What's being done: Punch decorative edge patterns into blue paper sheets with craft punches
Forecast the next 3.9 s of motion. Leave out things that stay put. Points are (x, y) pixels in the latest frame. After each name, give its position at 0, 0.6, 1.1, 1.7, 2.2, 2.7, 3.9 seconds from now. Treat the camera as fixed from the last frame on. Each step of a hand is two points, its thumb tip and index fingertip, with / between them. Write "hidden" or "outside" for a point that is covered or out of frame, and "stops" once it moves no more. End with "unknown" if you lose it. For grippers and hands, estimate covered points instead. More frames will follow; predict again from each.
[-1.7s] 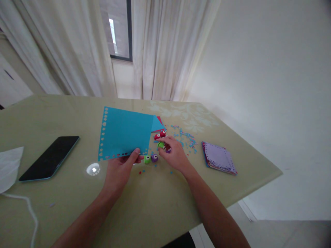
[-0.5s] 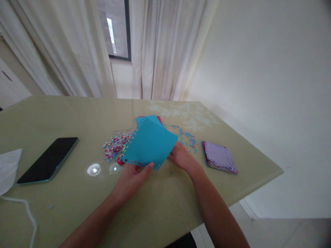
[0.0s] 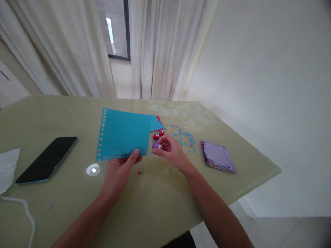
blue paper sheet with punched edges: (124, 134) (128, 135) (129, 135) (130, 135) (130, 137) (130, 138) (132, 139)
purple craft punch: (156, 147) (154, 149) (154, 150) (154, 149) (154, 149) (153, 149) (153, 153)
left hand: (141, 149)/(138, 149) (143, 151)/(142, 153) (143, 151)/(142, 154) (143, 151)/(143, 154) (144, 152)/(143, 154) (146, 153)/(144, 154) (147, 155)/(146, 157)
right hand: (152, 151)/(160, 145) (147, 157)/(158, 148) (147, 157)/(157, 148) (147, 154)/(157, 147) (148, 154)/(156, 147) (149, 153)/(157, 147) (148, 153)/(150, 154)

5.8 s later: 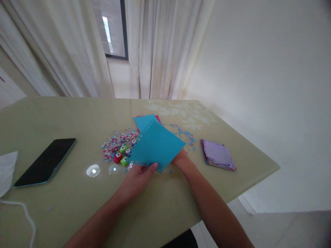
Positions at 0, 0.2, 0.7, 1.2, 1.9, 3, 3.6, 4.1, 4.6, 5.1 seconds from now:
blue paper sheet with punched edges: (156, 145) (138, 138) (127, 137) (130, 137) (134, 139) (124, 139) (154, 149) (125, 139) (132, 140) (138, 142)
purple craft punch: hidden (163, 141) (154, 148) (154, 150) (154, 150) (150, 158) hidden hidden hidden hidden
left hand: (160, 161)/(160, 157) (147, 152)/(146, 152) (144, 150)/(142, 151) (145, 152)/(143, 154) (147, 155)/(146, 154) (140, 149)/(141, 158) (159, 163)/(158, 163) (141, 151)/(141, 156) (144, 153)/(144, 155) (145, 156)/(145, 153)
right hand: (159, 145)/(157, 142) (159, 143)/(160, 141) (151, 148)/(151, 147) (153, 146)/(152, 149) (150, 151)/(152, 152) (163, 142)/(162, 141) (164, 144)/(165, 146) (156, 147)/(156, 144) (151, 154)/(154, 149) (151, 150)/(152, 148)

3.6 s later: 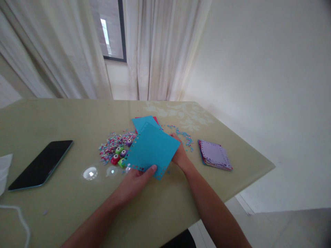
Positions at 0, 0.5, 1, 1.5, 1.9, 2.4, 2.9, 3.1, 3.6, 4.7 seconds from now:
blue paper sheet with punched edges: (152, 149) (123, 140) (130, 141) (135, 143) (136, 144) (126, 140) (128, 143) (128, 141) (127, 140) (130, 141)
purple craft punch: hidden (157, 145) (153, 149) (152, 149) (152, 150) (157, 151) (151, 156) stops
green craft punch: (167, 139) (167, 139) (167, 139) (167, 139) (167, 139) (167, 139) (167, 139) (167, 142) (157, 145) (152, 147)
left hand: (157, 164)/(156, 164) (139, 152)/(139, 158) (142, 154)/(142, 156) (143, 157)/(143, 154) (144, 158)/(143, 154) (141, 154)/(141, 162) (140, 152)/(141, 160) (141, 152)/(140, 159) stops
right hand: (162, 145)/(162, 146) (153, 148)/(153, 145) (149, 155)/(152, 150) (148, 151)/(150, 149) (148, 151)/(150, 149) (156, 155)/(151, 149) (165, 143)/(164, 134) (167, 144)/(164, 141) (152, 150)/(155, 143) (148, 155)/(149, 147)

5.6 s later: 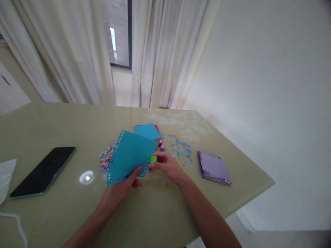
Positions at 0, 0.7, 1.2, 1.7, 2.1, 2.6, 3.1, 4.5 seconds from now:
blue paper sheet with punched edges: (131, 157) (126, 163) (128, 164) (130, 161) (132, 163) (132, 162) (131, 163) (123, 158)
green craft punch: (153, 160) (154, 156) (152, 156) (151, 159) (152, 159) (152, 160) (151, 161) (159, 174)
left hand: (142, 166)/(137, 182) (140, 170)/(135, 187) (141, 171)/(136, 191) (143, 169)/(137, 190) (145, 169)/(138, 190) (145, 168)/(138, 189) (144, 168)/(138, 187) (137, 163)/(134, 185)
right hand: (150, 166)/(150, 159) (149, 163)/(147, 158) (150, 160)/(150, 155) (148, 162)/(145, 158) (148, 163)/(146, 159) (147, 163)/(147, 160) (145, 165)/(146, 160) (174, 165)/(171, 162)

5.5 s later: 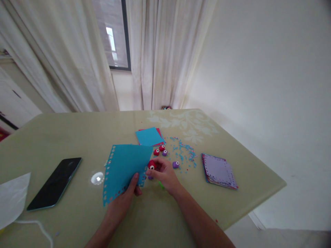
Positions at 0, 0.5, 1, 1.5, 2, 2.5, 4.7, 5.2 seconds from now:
blue paper sheet with punched edges: (126, 171) (132, 170) (133, 170) (127, 166) (125, 166) (129, 164) (131, 170) (133, 171)
red craft punch: (152, 165) (154, 167) (153, 167) (152, 165) (165, 174) (158, 174) stops
purple craft punch: (176, 165) (176, 165) (176, 165) (176, 165) (176, 165) (176, 164) (154, 162) (153, 162)
left hand: (138, 175)/(136, 191) (142, 178)/(136, 196) (144, 179)/(138, 198) (139, 173)/(137, 194) (136, 173)/(132, 195) (140, 174)/(136, 195) (136, 176)/(136, 183) (136, 174)/(135, 190)
right hand: (145, 172)/(149, 166) (149, 167)/(150, 170) (147, 168)/(148, 169) (150, 166)/(152, 162) (163, 174)/(162, 173) (174, 165)/(172, 161) (152, 159)/(152, 164) (153, 160)/(153, 164)

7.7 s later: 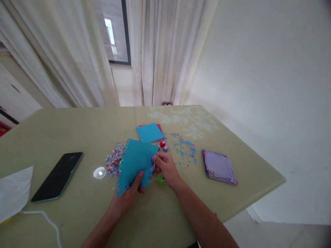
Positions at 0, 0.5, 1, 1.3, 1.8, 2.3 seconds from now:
blue paper sheet with punched edges: (137, 165) (137, 164) (133, 164) (130, 163) stops
purple craft punch: (155, 159) (156, 159) (163, 153) (156, 162) (155, 162) hidden
purple craft punch: (165, 148) (165, 148) (165, 148) (165, 148) (168, 154) (157, 155)
left hand: (142, 172)/(140, 186) (143, 172)/(141, 185) (140, 169)/(138, 185) (139, 169)/(137, 184) (138, 169)/(135, 182) (138, 170)/(134, 181)
right hand: (152, 155)/(153, 163) (149, 159)/(153, 164) (159, 156)/(159, 148) (155, 157)/(153, 156) (167, 156)/(163, 152) (154, 158)/(156, 151)

